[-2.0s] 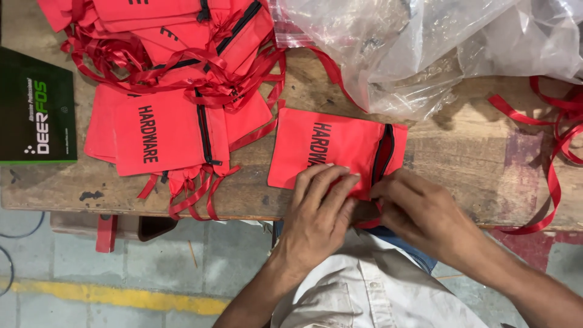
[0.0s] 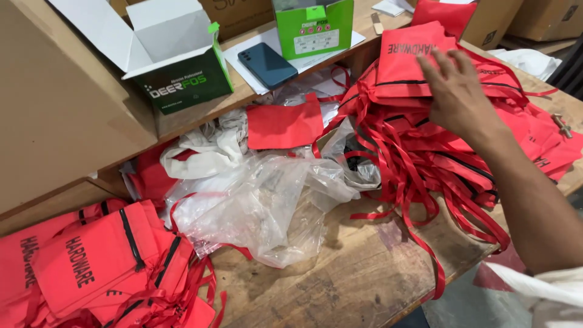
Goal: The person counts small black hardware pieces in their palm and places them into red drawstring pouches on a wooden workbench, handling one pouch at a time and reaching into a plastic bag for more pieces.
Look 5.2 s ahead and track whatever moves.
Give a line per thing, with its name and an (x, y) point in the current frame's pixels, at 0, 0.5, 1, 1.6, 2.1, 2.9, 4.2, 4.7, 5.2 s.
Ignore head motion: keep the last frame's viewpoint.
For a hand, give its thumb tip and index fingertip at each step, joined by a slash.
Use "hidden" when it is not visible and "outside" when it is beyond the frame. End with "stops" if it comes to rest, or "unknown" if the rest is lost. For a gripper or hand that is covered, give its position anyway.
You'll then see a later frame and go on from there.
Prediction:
red HARDWARE zipper pouch: (96, 253) (96, 253) (96, 253) (96, 253) (96, 253) (96, 253) (63, 279) (68, 277) outside
right hand: (438, 101)/(416, 67) (485, 96)/(475, 85) (417, 86)/(421, 80) (419, 106)/(418, 95) (426, 90)/(436, 88) (427, 107)/(427, 102) unknown

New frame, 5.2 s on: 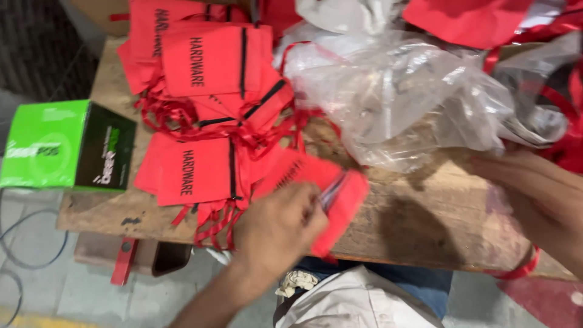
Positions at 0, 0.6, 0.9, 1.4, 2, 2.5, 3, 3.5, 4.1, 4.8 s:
red HARDWARE zipper pouch: (310, 199) (335, 209) (338, 209) (345, 208) (351, 210) (355, 209) (373, 207) (362, 209) (364, 206) (368, 204)
left hand: (316, 202)/(310, 197) (364, 218)/(359, 214) (366, 215)/(359, 214) (364, 219)/(361, 214) (367, 222)/(368, 217) (363, 222)/(363, 216) (402, 229)/(406, 220) (396, 227)/(398, 219) (399, 227)/(400, 219) (401, 223)/(402, 214)
right hand: (479, 177)/(461, 160) (420, 126)/(415, 113) (446, 165)/(443, 150) (406, 231)/(386, 211) (385, 236)/(388, 222) (396, 218)/(394, 202) outside/(575, 113) (519, 133)/(492, 104) (535, 110)/(534, 101) outside

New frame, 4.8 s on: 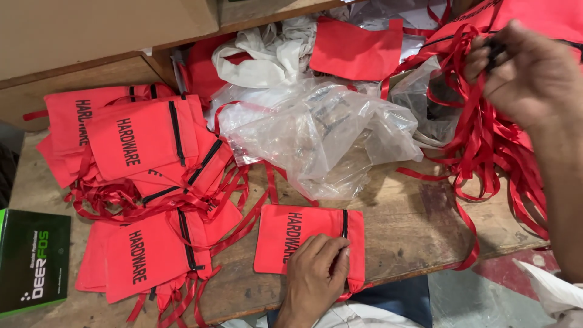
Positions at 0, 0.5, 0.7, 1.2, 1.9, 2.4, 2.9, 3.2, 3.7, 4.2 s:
handful of small black screws: (496, 52) (544, 15) (423, 125) (357, 194) (351, 228) (347, 231) (329, 233) (324, 235) (321, 238) (322, 242)
left hand: (346, 251)/(345, 242) (343, 223)/(348, 212) (342, 170)/(360, 151) (336, 172)/(356, 154) (312, 205)/(339, 212) (294, 215)/(319, 223) (236, 245)/(251, 237) (254, 253)/(267, 217) (263, 267)/(274, 217) (270, 270)/(276, 220)
right hand: (509, 27)/(505, 43) (533, 10)/(506, 26) (457, 84)/(428, 100) (411, 162)/(380, 162) (379, 196)/(349, 195) (374, 209)/(361, 214) (366, 200)/(319, 211) (363, 200)/(314, 212) (361, 206)/(318, 216) (363, 207)/(322, 219)

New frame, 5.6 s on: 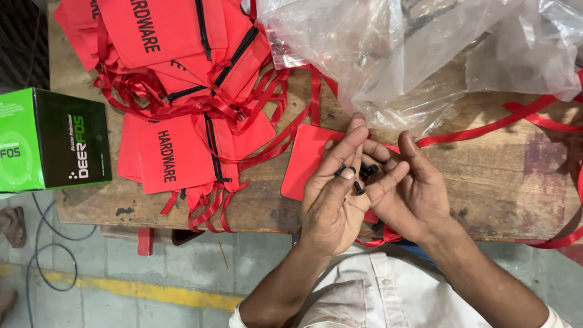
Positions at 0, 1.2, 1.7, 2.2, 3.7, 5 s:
handful of small black screws: (364, 171) (361, 154) (367, 157) (373, 160) (359, 160) (359, 160)
left hand: (349, 170)/(365, 132) outside outside (351, 151)/(361, 130) (353, 182)/(352, 160) (365, 186)/(352, 155)
right hand: (410, 135)/(359, 145) (416, 124)/(350, 134) (406, 135)/(364, 132) (434, 122)/(361, 126) (423, 124)/(347, 135) (423, 124)/(347, 136)

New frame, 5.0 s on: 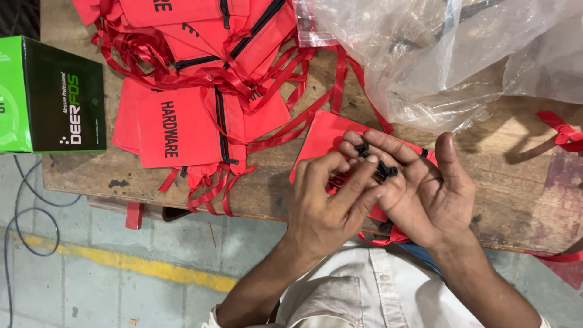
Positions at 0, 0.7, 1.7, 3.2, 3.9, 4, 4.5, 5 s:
red HARDWARE zipper pouch: (346, 162) (346, 162) (368, 172) (383, 176) (368, 180) (365, 178) (345, 187) (345, 181)
handful of small black screws: (377, 163) (373, 160) (454, 210) (410, 209) hidden hidden hidden hidden
left hand: (384, 192)/(374, 159) (395, 207)/(385, 180) (399, 194)/(390, 191) (368, 192)/(362, 189) (368, 186)/(359, 183) (368, 185)/(359, 183) (309, 184)/(302, 187) (345, 209)/(350, 189)
right hand: (453, 131)/(366, 136) (449, 132)/(362, 136) (526, 181)/(440, 185) (482, 160)/(365, 164) (424, 222)/(402, 201) (424, 229)/(409, 206) (368, 236)/(356, 227) (390, 249)/(377, 219)

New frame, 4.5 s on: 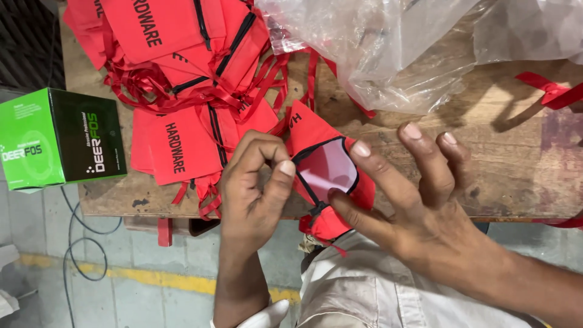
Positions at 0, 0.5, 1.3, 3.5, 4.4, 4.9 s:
red HARDWARE zipper pouch: (326, 164) (333, 162) (338, 155) hidden hidden hidden
red HARDWARE zipper pouch: (164, 26) (164, 26) (164, 26) (164, 26) (241, 126) (346, 156)
left hand: (289, 162)/(284, 166) (332, 186)/(335, 167) (337, 192)/(341, 172) (242, 60)/(218, 44) (275, 167)/(262, 163) (384, 185)/(375, 184)
right hand: (357, 210)/(341, 201) (386, 225)/(369, 196) (366, 217)/(359, 199) unknown

